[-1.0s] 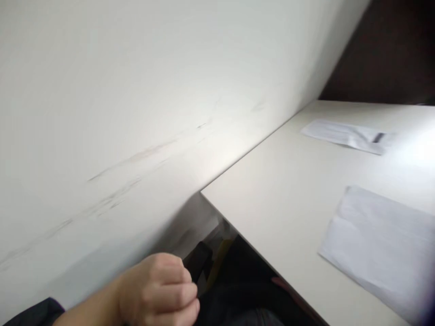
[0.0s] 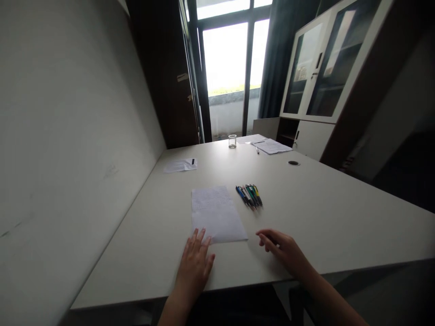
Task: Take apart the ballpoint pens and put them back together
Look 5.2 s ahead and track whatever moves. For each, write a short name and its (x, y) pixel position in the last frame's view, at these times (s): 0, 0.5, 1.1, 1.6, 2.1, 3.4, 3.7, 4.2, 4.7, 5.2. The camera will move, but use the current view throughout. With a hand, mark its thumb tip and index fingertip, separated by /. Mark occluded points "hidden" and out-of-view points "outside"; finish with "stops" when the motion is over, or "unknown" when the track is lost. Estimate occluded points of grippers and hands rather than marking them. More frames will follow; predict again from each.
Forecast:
bunch of assorted ballpoint pens: (250, 197) (250, 197) (247, 193) (243, 194) hidden (193, 201) (174, 202) (157, 206) stops
blue ballpoint pen: (242, 196) (242, 196) (242, 194) hidden hidden (190, 204) (169, 203) (153, 206) (156, 205) (161, 204)
left hand: (210, 255)/(213, 238) (212, 255)/(213, 238) (211, 255)/(213, 238) (212, 256)/(213, 238) (211, 258)/(213, 240) (204, 200)/(202, 195) (181, 199)/(182, 199) (165, 200)/(161, 198) stops
right hand: (261, 236)/(257, 238) (256, 200)/(260, 195) (245, 200)/(253, 187) (245, 203)/(246, 191) unknown

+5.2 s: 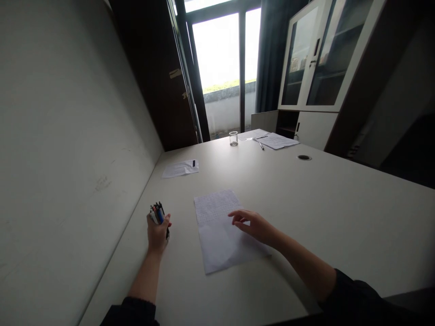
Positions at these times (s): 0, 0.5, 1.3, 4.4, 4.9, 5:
blue ballpoint pen: (162, 218) (165, 211) (170, 212) (172, 217) stops
left hand: (170, 215)/(160, 214) (166, 216)/(161, 209) (171, 215)/(161, 207) (170, 224)/(166, 218) stops
right hand: (236, 224)/(229, 217) (242, 223)/(235, 216) (253, 226)/(246, 224) (269, 295)/(250, 274) (265, 280)/(252, 263) (265, 280)/(252, 263)

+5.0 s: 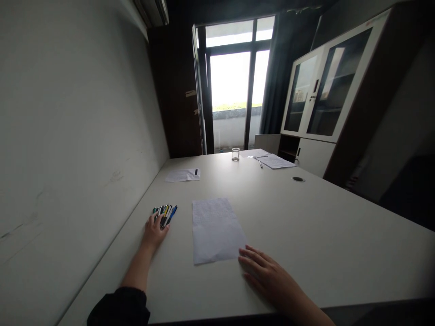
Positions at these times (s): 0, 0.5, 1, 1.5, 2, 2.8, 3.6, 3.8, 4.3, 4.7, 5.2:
left hand: (167, 224)/(164, 215) (168, 224)/(167, 216) (199, 266)/(209, 251) (196, 266)/(204, 248) (214, 257)/(217, 233) (213, 258)/(213, 227) (212, 257)/(213, 228) unknown
right hand: (247, 275)/(237, 260) (247, 276)/(237, 262) (247, 279)/(236, 261) (248, 279)/(237, 255) (227, 256)/(220, 231) (222, 256)/(216, 224) (221, 257)/(215, 226) unknown

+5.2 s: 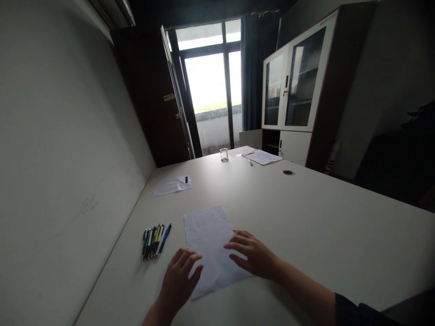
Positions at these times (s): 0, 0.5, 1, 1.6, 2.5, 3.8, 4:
blue ballpoint pen: (164, 240) (164, 240) (170, 235) (179, 238) (187, 241) (195, 242) (198, 247)
left hand: (200, 266)/(202, 258) (166, 237)/(165, 234) (168, 237)/(167, 239) (182, 235)/(168, 222) (185, 236)/(177, 225) (187, 242)/(185, 241) (195, 252)/(199, 245)
right hand: (232, 258)/(223, 249) (252, 227)/(246, 225) (251, 230)/(244, 227) (234, 237)/(230, 238) (203, 254)/(203, 253) (207, 242)/(207, 245) (207, 244)/(207, 248)

